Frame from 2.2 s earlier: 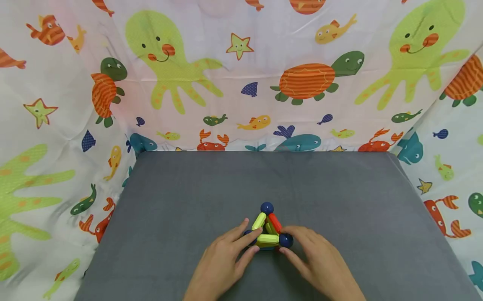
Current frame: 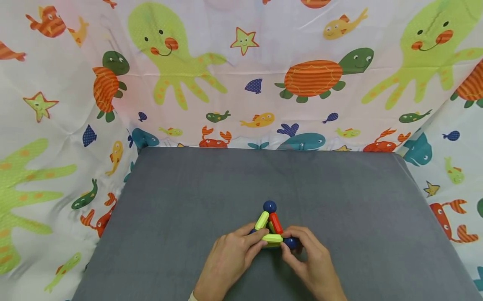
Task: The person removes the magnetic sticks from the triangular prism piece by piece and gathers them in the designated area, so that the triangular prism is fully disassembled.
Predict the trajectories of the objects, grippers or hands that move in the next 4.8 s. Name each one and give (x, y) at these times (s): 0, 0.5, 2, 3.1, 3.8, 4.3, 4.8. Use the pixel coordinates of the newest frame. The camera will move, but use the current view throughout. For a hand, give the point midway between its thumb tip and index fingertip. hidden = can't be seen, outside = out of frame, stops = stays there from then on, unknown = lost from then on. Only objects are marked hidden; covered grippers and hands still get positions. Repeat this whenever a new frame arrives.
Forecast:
dark blue magnetic ball: (291, 243) (307, 232) (300, 162) stops
short lime green magnetic stick: (272, 238) (273, 238) (271, 239) (270, 238) (268, 240) (267, 239) (288, 219)
left hand: (269, 237) (268, 238) (268, 238) (268, 239) (262, 236) stops
right hand: (284, 239) (300, 228) (299, 158) (271, 240) (263, 242) (261, 239) (280, 220)

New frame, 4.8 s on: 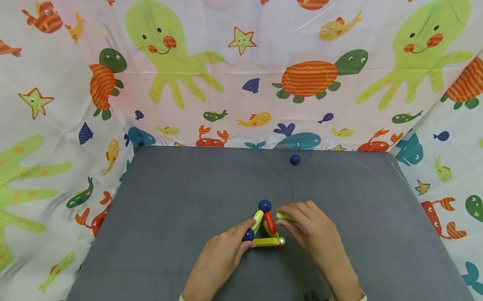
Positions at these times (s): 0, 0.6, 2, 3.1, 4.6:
short lime green magnetic stick: (285, 217) (283, 175) (275, 161) stops
short red magnetic stick: (270, 222) (266, 221) (265, 222) (265, 218) (272, 206)
right hand: (277, 217) (282, 176) (276, 159) (262, 213) (272, 207)

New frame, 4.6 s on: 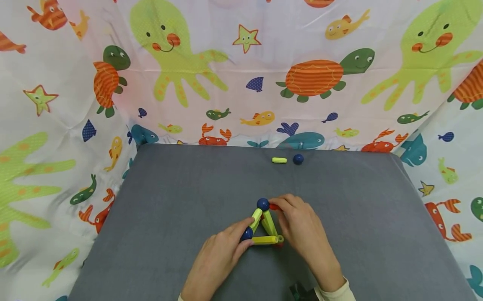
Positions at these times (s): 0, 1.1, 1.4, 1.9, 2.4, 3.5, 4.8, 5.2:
short red magnetic stick: (275, 207) (287, 181) (283, 172) (278, 169) stops
short lime green magnetic stick: (280, 239) (278, 241) (278, 241) (278, 240) (278, 240) (280, 240) (291, 239) (289, 240)
right hand: (274, 207) (285, 182) (282, 173) (278, 170) (277, 168) (271, 219) (285, 240) (281, 241)

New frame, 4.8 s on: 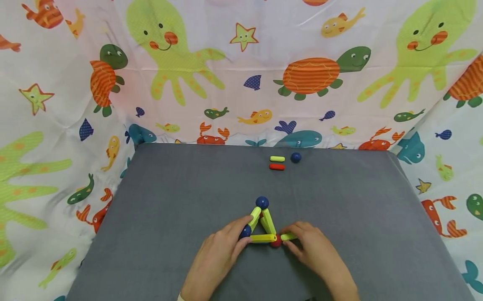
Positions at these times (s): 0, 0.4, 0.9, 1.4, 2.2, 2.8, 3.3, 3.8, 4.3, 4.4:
short lime green magnetic stick: (289, 237) (288, 237) (291, 235) (287, 196) (276, 174) stops
long yellow magnetic stick: (263, 238) (262, 238) (262, 237) (261, 237) (260, 237) (261, 237) (262, 236) (258, 245) (257, 249) (256, 249)
right hand: (284, 238) (280, 239) (284, 234) (285, 196) (274, 176) (276, 185) (258, 235) (254, 243) (253, 249) (254, 250)

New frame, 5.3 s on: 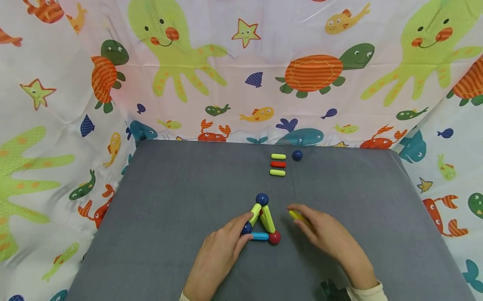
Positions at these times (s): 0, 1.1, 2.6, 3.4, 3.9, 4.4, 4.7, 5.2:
long yellow magnetic stick: (299, 218) (317, 157) stops
dark blue magnetic ball: (262, 199) (260, 199) (265, 203) (272, 217) (272, 218) (273, 219) (274, 219) (278, 221)
left hand: (255, 226) (254, 225) (250, 222) (248, 218) (250, 217) (252, 218) stops
right hand: (291, 215) (315, 157) (264, 205) (269, 220) (270, 221) (272, 221) stops

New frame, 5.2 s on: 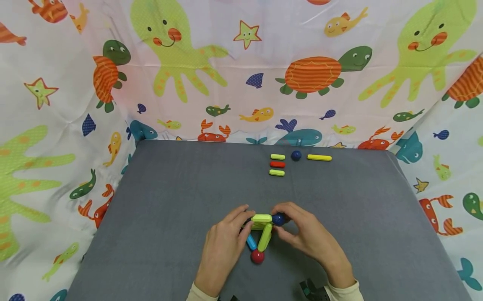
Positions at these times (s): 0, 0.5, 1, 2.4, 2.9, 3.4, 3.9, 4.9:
dark blue magnetic ball: (278, 219) (282, 215) (275, 216) (297, 167) stops
right hand: (275, 221) (276, 218) (269, 217) (296, 165) (298, 163) (284, 187) (259, 220) (255, 220)

